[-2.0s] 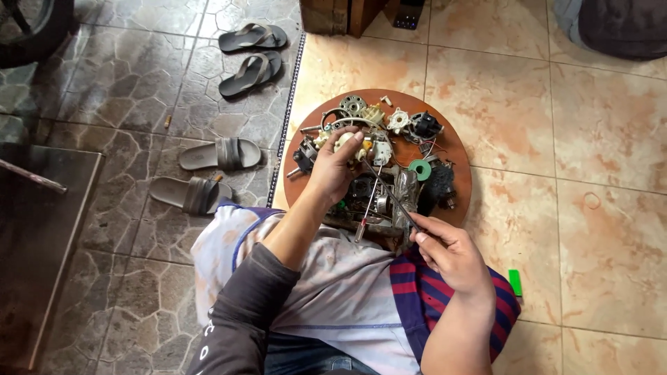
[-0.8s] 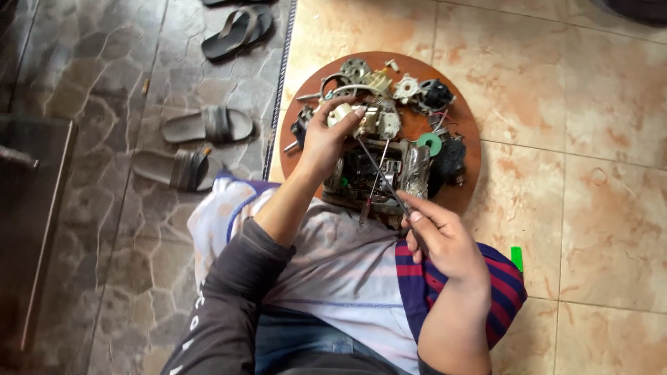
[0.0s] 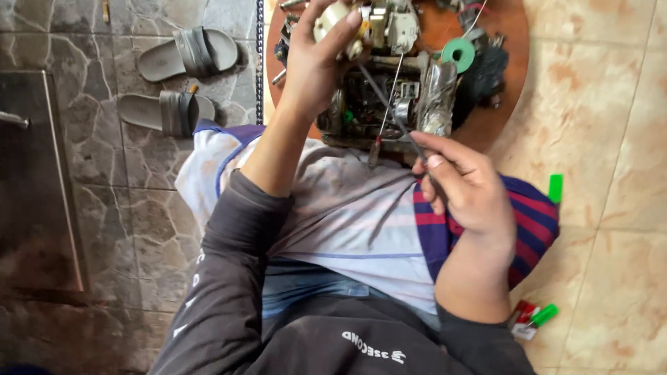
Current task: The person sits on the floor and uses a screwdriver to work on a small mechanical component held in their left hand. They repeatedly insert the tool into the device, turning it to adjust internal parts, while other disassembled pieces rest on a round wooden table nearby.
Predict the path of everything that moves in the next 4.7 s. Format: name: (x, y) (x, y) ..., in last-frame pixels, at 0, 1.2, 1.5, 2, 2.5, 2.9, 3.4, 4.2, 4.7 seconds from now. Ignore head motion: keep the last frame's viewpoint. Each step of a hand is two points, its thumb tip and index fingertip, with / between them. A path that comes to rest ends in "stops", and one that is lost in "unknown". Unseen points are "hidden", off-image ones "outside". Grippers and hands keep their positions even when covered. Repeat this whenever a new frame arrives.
cream plastic gearbox: (340, 29) (369, 113) stops
long black screwdriver: (406, 133) (417, 197) (419, 198) (421, 197) (421, 197) (421, 196) (416, 197) (410, 194) (424, 199)
left hand: (351, 22)/outside (384, 104)/(376, 92) (386, 105)/(379, 94) (387, 105)/(380, 95) (390, 107)/(381, 95) (389, 108)/(382, 96) (389, 112)/(387, 97) (391, 117)/(387, 105) (385, 113)/(382, 102)
right hand: (432, 161)/(417, 136) (436, 220)/(422, 198) (439, 222)/(425, 200) (441, 221)/(427, 200) (440, 223)/(428, 200) (444, 218)/(431, 198) (435, 212)/(416, 207) (420, 223)/(408, 207) (453, 231)/(424, 197)

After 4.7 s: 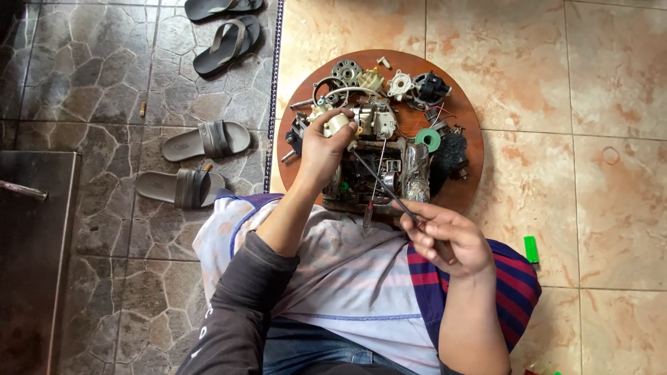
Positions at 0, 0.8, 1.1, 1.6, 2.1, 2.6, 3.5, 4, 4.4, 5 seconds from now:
cream plastic gearbox: (339, 128) (339, 126) (340, 126) (336, 122) (336, 125) (337, 127) (345, 132) (352, 134) (342, 129) (341, 129)
left hand: (352, 124)/(349, 114) (356, 125)/(348, 114) (357, 127)/(349, 116) (355, 122)/(351, 110) (354, 124)/(349, 115) (354, 126)/(348, 117) (367, 131)/(354, 121) (374, 142)/(362, 125) (366, 135)/(351, 117) (365, 134)/(351, 119)
right hand: (430, 230)/(400, 200) (402, 220)/(392, 198) (401, 221)/(392, 199) (405, 243)/(396, 200) (404, 220)/(392, 199) (403, 223)/(394, 201) (411, 227)/(401, 205) (416, 232)/(409, 204) (433, 215)/(412, 198) (416, 220)/(406, 199)

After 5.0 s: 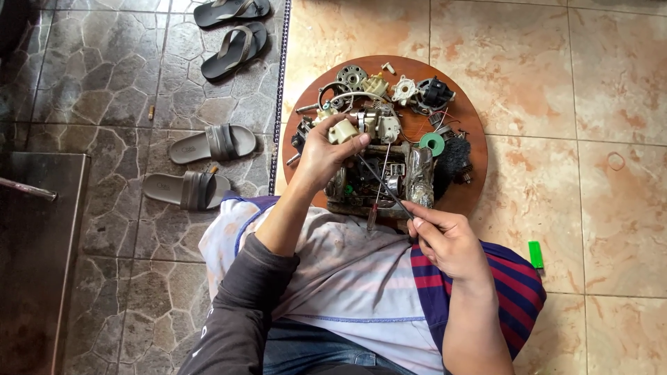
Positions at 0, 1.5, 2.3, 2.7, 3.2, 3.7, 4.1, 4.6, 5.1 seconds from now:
left hand: (367, 136)/(354, 122) (369, 133)/(357, 123) (356, 123)/(355, 121) (357, 124)/(356, 121) (361, 126)/(355, 118) (360, 128)/(353, 119) (360, 128)/(352, 118) (364, 135)/(350, 120) (367, 139)/(350, 125)
right hand: (419, 222)/(408, 202) (409, 228)/(391, 205) (437, 234)/(416, 201) (435, 236)/(414, 202) (437, 236)/(416, 202) (434, 235)/(413, 201) (432, 232)/(413, 201) (425, 218)/(403, 200) (417, 226)/(404, 205)

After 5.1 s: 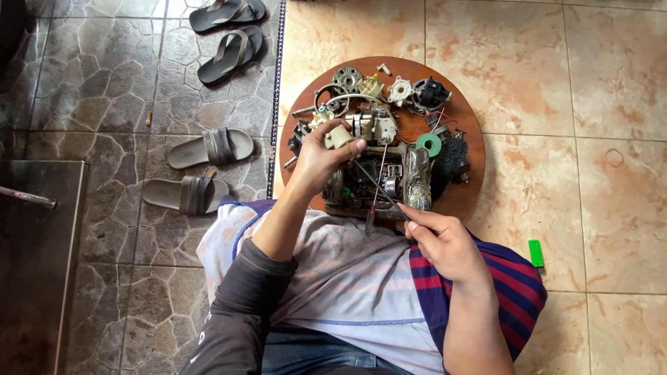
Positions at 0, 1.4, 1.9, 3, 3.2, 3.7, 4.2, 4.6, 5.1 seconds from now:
left hand: (363, 142)/(346, 129) (358, 130)/(347, 120) (353, 131)/(339, 116) (358, 131)/(346, 119) (347, 125)/(348, 116) (359, 138)/(342, 124) (360, 141)/(347, 127) (356, 141)/(348, 132) (355, 144)/(348, 136)
right hand: (414, 227)/(401, 207) (430, 235)/(414, 202) (424, 216)/(399, 202) (421, 219)/(399, 198) (421, 220)/(400, 200) (421, 225)/(401, 206) stops

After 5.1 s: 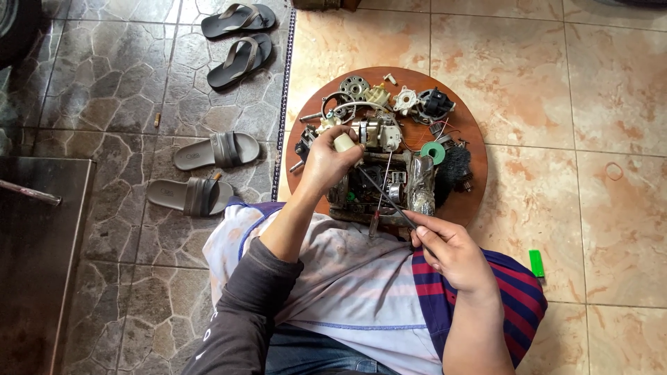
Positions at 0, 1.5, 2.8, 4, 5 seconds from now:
cream plastic gearbox: (345, 144) (343, 143) (362, 158) (361, 149) (383, 163)
long black screwdriver: (400, 211) (395, 209) (422, 220) (433, 219) (426, 194)
left hand: (363, 149)/(356, 140) (362, 150)/(357, 144) (365, 148)/(372, 144) (369, 141)/(371, 132) (393, 179)/(386, 131)
right hand: (422, 230)/(410, 211) (411, 235)/(395, 210) (433, 251)/(425, 211) (430, 237)/(420, 221) (413, 214)/(413, 210)

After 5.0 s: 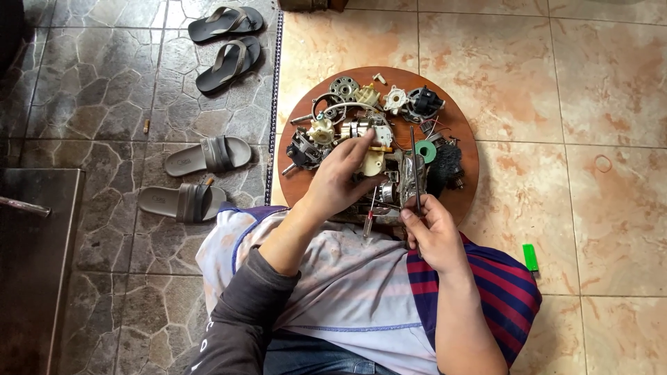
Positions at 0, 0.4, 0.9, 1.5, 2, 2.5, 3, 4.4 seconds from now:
cream plastic gearbox: (372, 161) (369, 159) (346, 138) (343, 143) (332, 147) (338, 153) stops
long black screwdriver: (417, 191) (408, 190) (403, 198) (401, 196) (392, 208) (390, 216) (390, 212) (395, 211)
left hand: (383, 178)/(374, 130) (384, 177)/(357, 112) (348, 138)/(338, 118) (343, 134)/(324, 127) (328, 118)/(338, 131) (339, 128)/(334, 132) (336, 129)/(339, 136) (343, 128)/(342, 133)
right hand: (405, 212)/(404, 208) (400, 215)/(398, 199) (407, 210)/(397, 191) (409, 217)/(396, 196) (405, 232)/(389, 209) (405, 229)/(388, 211) (406, 228)/(391, 211) (408, 219)/(387, 204)

